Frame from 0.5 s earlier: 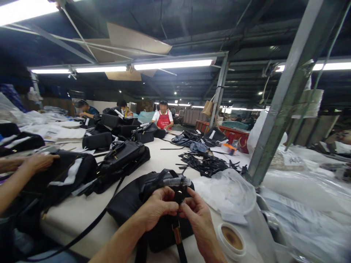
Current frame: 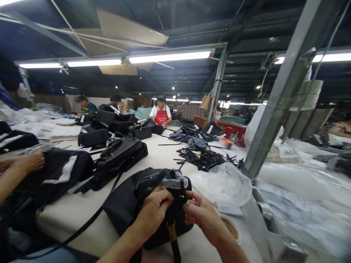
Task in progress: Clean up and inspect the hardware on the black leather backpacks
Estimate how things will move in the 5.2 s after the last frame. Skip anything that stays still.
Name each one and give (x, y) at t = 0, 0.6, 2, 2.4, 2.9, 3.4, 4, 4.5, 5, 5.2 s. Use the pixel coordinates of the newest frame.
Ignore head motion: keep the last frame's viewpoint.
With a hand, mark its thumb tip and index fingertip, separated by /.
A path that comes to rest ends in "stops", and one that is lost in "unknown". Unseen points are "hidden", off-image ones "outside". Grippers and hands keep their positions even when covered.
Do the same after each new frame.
left hand: (170, 202)/(174, 205) (178, 210)/(179, 209) (181, 195)/(179, 197) (178, 182)/(177, 181) (179, 219)/(178, 227) (171, 216)/(172, 230) (164, 207)/(169, 220) (163, 209)/(168, 223) (167, 210)/(168, 218) (165, 220)/(160, 223)
right hand: (181, 206)/(182, 197) (178, 208)/(182, 208) unknown

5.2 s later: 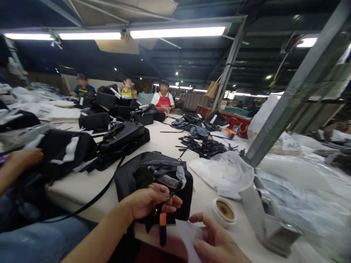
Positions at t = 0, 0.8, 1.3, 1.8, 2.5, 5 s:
black leather backpack: (154, 186) (153, 184) (154, 184) (155, 188) (155, 193) (155, 197)
translucent protective wrapping sheet: (189, 237) (169, 219) (169, 222) (173, 221) (174, 237) (173, 259)
left hand: (173, 198)/(166, 201) (178, 205)/(170, 200) (179, 203)/(170, 201) unknown
right hand: (192, 243)/(191, 228) (179, 216)/(174, 224) (173, 222)/(169, 222) (177, 229)/(175, 214) (174, 241)/(174, 232) (166, 236)/(164, 229)

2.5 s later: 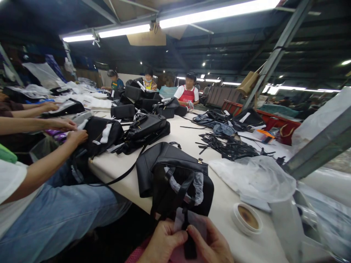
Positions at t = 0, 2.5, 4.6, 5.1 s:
translucent protective wrapping sheet: (190, 224) (189, 240) (204, 239) (201, 233)
right hand: (190, 227)/(189, 220) (184, 220)/(181, 214) unknown

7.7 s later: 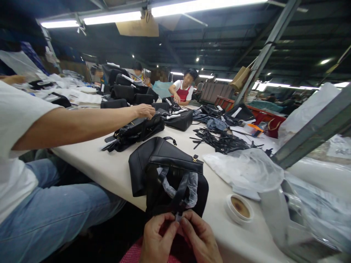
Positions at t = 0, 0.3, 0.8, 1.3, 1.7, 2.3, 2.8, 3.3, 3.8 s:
black leather backpack: (168, 178) (168, 178) (168, 178) (168, 178) (169, 174) (166, 167) (164, 165) (165, 167) (166, 170)
translucent protective wrapping sheet: (179, 222) (180, 223) (178, 221) (177, 218) (186, 212) (191, 194) (190, 193) (188, 193) (186, 194)
left hand: (177, 222)/(177, 222) (176, 222)/(177, 223) (174, 221)/(176, 221) (179, 217)/(176, 215) (187, 205)/(185, 217) (197, 191)/(191, 190) (196, 188)/(189, 186) (197, 188)/(192, 189) (188, 192)/(188, 192)
right hand: (181, 219)/(179, 227) (181, 220)/(181, 225) (181, 225)/(178, 229) (180, 222)/(180, 226) (189, 207)/(189, 207) (238, 192)/(231, 191) (327, 221)/(318, 231) outside (186, 193)/(189, 202)

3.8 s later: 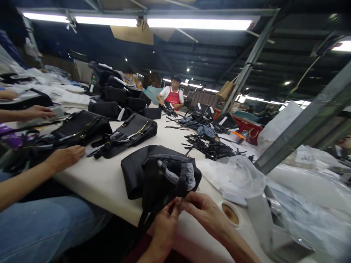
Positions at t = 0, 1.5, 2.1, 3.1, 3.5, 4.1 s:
translucent protective wrapping sheet: (180, 205) (177, 211) (179, 212) (178, 210) (182, 224) (173, 214)
left hand: (182, 202)/(182, 202) (175, 203)/(173, 207) (179, 210)/(177, 205) (180, 214)/(178, 211) (183, 219)/(176, 218) (182, 220)/(171, 214)
right hand: (181, 204)/(184, 214) (176, 205)/(177, 205) (180, 203)/(180, 213) (181, 209)/(180, 214) (181, 213)/(179, 211) (171, 214)/(170, 222)

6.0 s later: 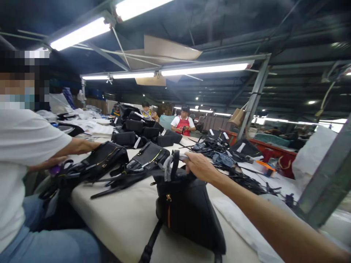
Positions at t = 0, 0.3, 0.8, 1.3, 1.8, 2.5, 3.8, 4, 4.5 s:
black leather backpack: (188, 209) (196, 216) (190, 209) (191, 201) (192, 200) (192, 202) (192, 202) (191, 203) (198, 209)
translucent protective wrapping sheet: (167, 168) (169, 177) (166, 179) (169, 170) (169, 168) (168, 169) stops
small white wrapping slip: hidden hidden hidden hidden hidden hidden hidden (284, 226) (232, 214)
right hand: (184, 158)/(184, 166) (186, 169)/(184, 176) (184, 177)/(183, 172) (199, 175)/(199, 169) (260, 229)/(262, 226) (256, 223)/(259, 226) (268, 219)/(271, 223) (275, 215)/(278, 219) (233, 205)/(229, 198)

